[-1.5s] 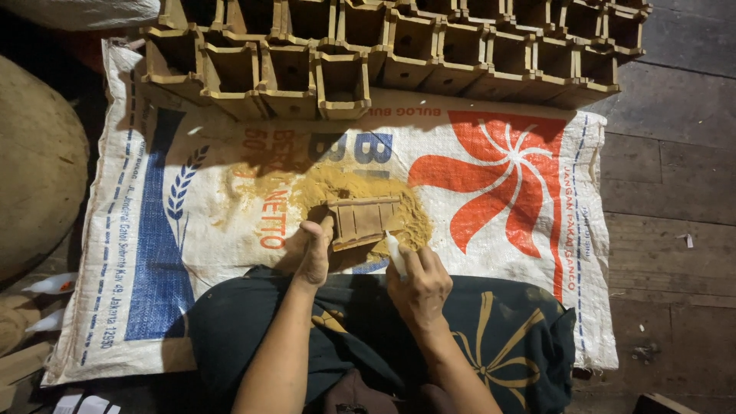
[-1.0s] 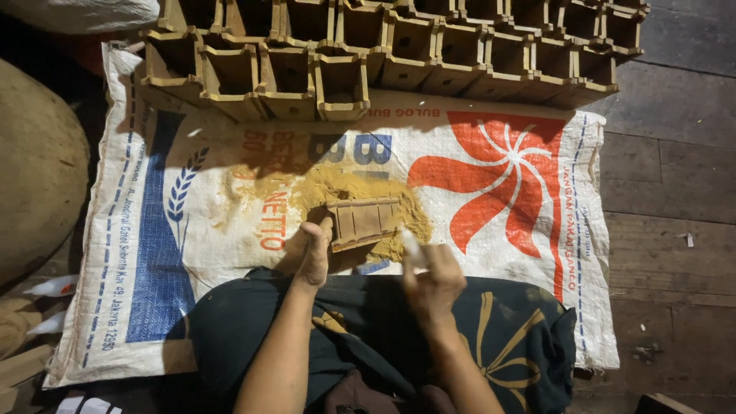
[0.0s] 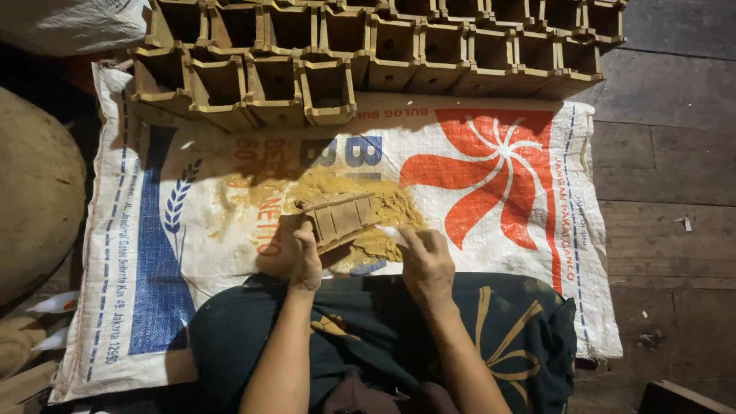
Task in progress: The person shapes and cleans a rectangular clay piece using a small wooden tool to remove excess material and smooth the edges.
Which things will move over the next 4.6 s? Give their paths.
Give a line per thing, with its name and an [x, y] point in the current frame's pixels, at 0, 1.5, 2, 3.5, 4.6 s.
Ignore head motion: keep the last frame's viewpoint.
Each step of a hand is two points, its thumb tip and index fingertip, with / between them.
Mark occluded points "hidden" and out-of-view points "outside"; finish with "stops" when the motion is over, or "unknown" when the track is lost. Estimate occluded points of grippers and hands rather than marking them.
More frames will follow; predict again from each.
small brown grooved box piece: [340, 221] [340, 215] [360, 236] [344, 225] [359, 234]
small white glue bottle: [397, 237] [462, 230] stops
left hand: [281, 233]/[304, 213] [283, 220]/[320, 201] [327, 246]/[313, 227] [303, 234]/[307, 219] [320, 236]/[329, 223]
right hand: [401, 245]/[401, 230] [474, 242]/[505, 227] [387, 254]/[400, 238] [398, 234]/[397, 230] [377, 255]/[390, 241]

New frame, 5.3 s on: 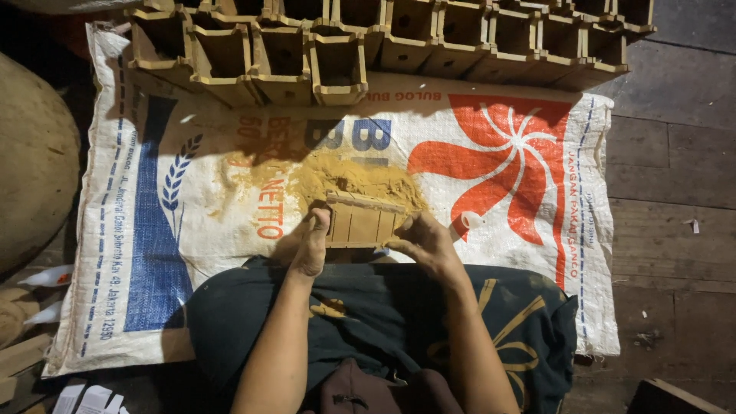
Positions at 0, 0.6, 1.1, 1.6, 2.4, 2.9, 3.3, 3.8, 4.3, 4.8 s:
small brown grooved box piece: [363, 222] [362, 219] [358, 218] [364, 222] [356, 216] [355, 213] [351, 208] [353, 210] stops
left hand: [318, 219]/[326, 204] [318, 216]/[325, 201] [317, 218]/[327, 208] [323, 220]/[332, 208] [321, 209]/[335, 206] [319, 208]/[332, 214] [314, 208]/[326, 210] [309, 212]/[328, 210] [315, 204]/[332, 185] [312, 207]/[327, 189]
right hand: [383, 248]/[397, 229] [400, 228]/[405, 214] [390, 237]/[392, 235] [383, 242]/[396, 228] [405, 232]/[409, 226] [381, 228]/[388, 234] [354, 244]/[360, 224] [358, 244]/[368, 224] [399, 228]/[400, 221] [395, 224]/[397, 231]

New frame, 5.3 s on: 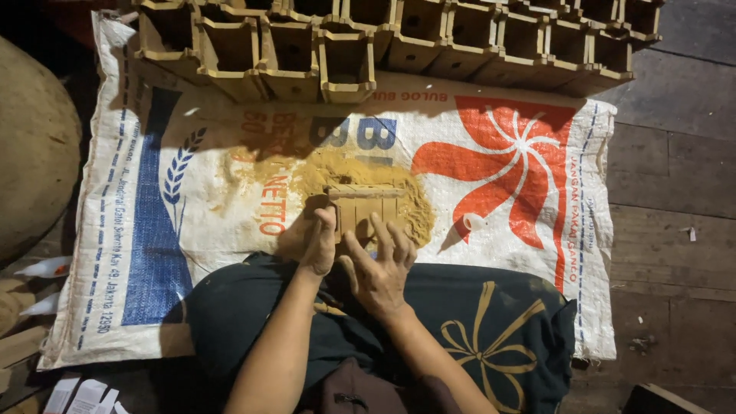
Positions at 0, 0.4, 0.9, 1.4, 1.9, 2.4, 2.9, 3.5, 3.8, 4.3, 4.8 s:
small brown grooved box piece: [363, 210] [367, 209] [374, 203] [387, 210] [385, 209] [384, 208] [374, 210] [368, 207] [370, 208] [361, 205] [367, 212]
left hand: [324, 202]/[345, 181] [334, 202]/[355, 180] [324, 190]/[336, 189] [360, 201]/[369, 229] [340, 203]/[363, 192] [347, 207]/[372, 198] [332, 189]/[372, 194] [305, 194]/[320, 181] [321, 203]/[345, 191] [305, 204]/[326, 197] [323, 204]/[344, 195]
right hand: [341, 253]/[347, 234] [343, 258]/[349, 235] [399, 240]/[407, 241] [371, 232]/[375, 236] [347, 256]/[352, 236] [349, 260]/[352, 237] [360, 258]/[361, 236] [366, 255]/[365, 237] [361, 256]/[361, 235] [391, 243]/[395, 244] [399, 238]/[401, 232]

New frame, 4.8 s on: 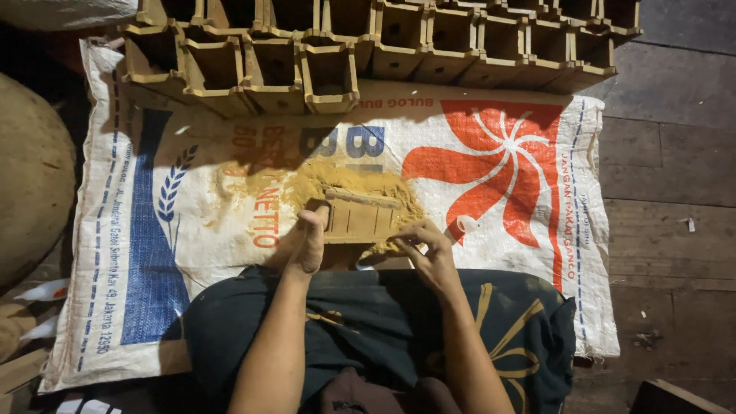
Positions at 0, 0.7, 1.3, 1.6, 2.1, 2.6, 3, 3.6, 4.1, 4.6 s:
left hand: [315, 211]/[336, 201] [316, 212]/[336, 202] [318, 211]/[339, 201] [325, 209]/[341, 201] [324, 196]/[345, 191] [320, 209]/[335, 204] [320, 201]/[334, 191] [333, 200]/[343, 191] [329, 197]/[338, 189] [269, 208]/[293, 184]
right hand: [390, 241]/[392, 235] [385, 246]/[400, 229] [393, 243]/[407, 226] [384, 250]/[405, 229] [379, 248]/[405, 225] [406, 239]/[408, 228] [407, 230]/[411, 231] [406, 228]/[409, 218] [410, 227]/[414, 227] [413, 235]/[408, 225]

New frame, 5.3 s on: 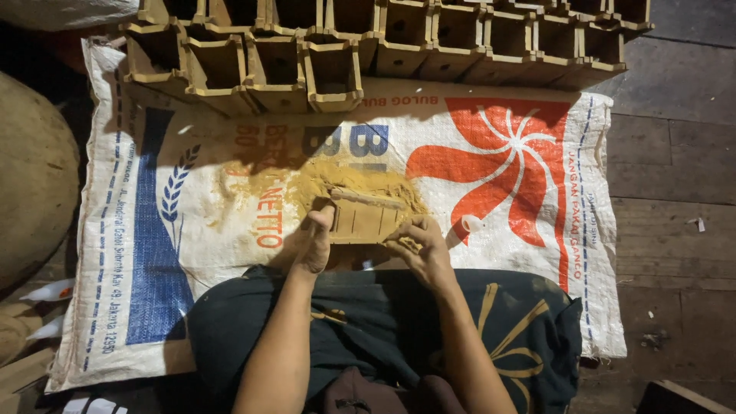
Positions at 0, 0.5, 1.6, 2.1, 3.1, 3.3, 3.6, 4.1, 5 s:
left hand: [330, 204]/[352, 186] [330, 197]/[350, 187] [334, 201]/[343, 189] [313, 209]/[335, 196] [329, 201]/[339, 183] [317, 209]/[333, 194] [330, 211]/[346, 199] [327, 216]/[341, 202] [334, 202]/[345, 191]
right hand: [383, 246]/[388, 239] [381, 252]/[398, 230] [402, 243]/[411, 241] [383, 244]/[371, 236] [398, 245]/[402, 243] [406, 235]/[410, 233] [377, 245]/[388, 234] [380, 247]/[409, 224] [373, 240]/[403, 219]

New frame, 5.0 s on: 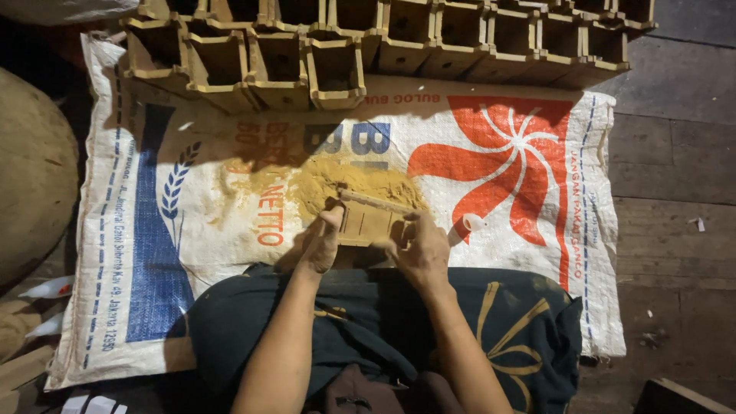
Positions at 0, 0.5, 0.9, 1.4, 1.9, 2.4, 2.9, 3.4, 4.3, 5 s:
small brown grooved box piece: [373, 221] [362, 210] stops
small white glue bottle: [473, 223] [473, 223] [454, 223] [364, 249] [357, 253] [354, 254] [353, 255] [353, 256] [360, 253] [370, 249]
left hand: [335, 201]/[347, 190] [318, 212]/[334, 202] [316, 198]/[340, 181] [312, 197]/[338, 178] [303, 200]/[339, 175] [309, 203]/[342, 181] [311, 199]/[346, 176] [314, 197]/[345, 179] [309, 203]/[338, 184] [313, 193]/[346, 174]
right hand: [375, 239]/[404, 218] [446, 225]/[493, 226] [455, 227]/[447, 219] [362, 255]/[367, 244] [358, 258]/[361, 247] [358, 258]/[359, 249] [358, 258]/[358, 250] [359, 260]/[357, 252] [364, 257]/[365, 248] [374, 252]/[376, 246]

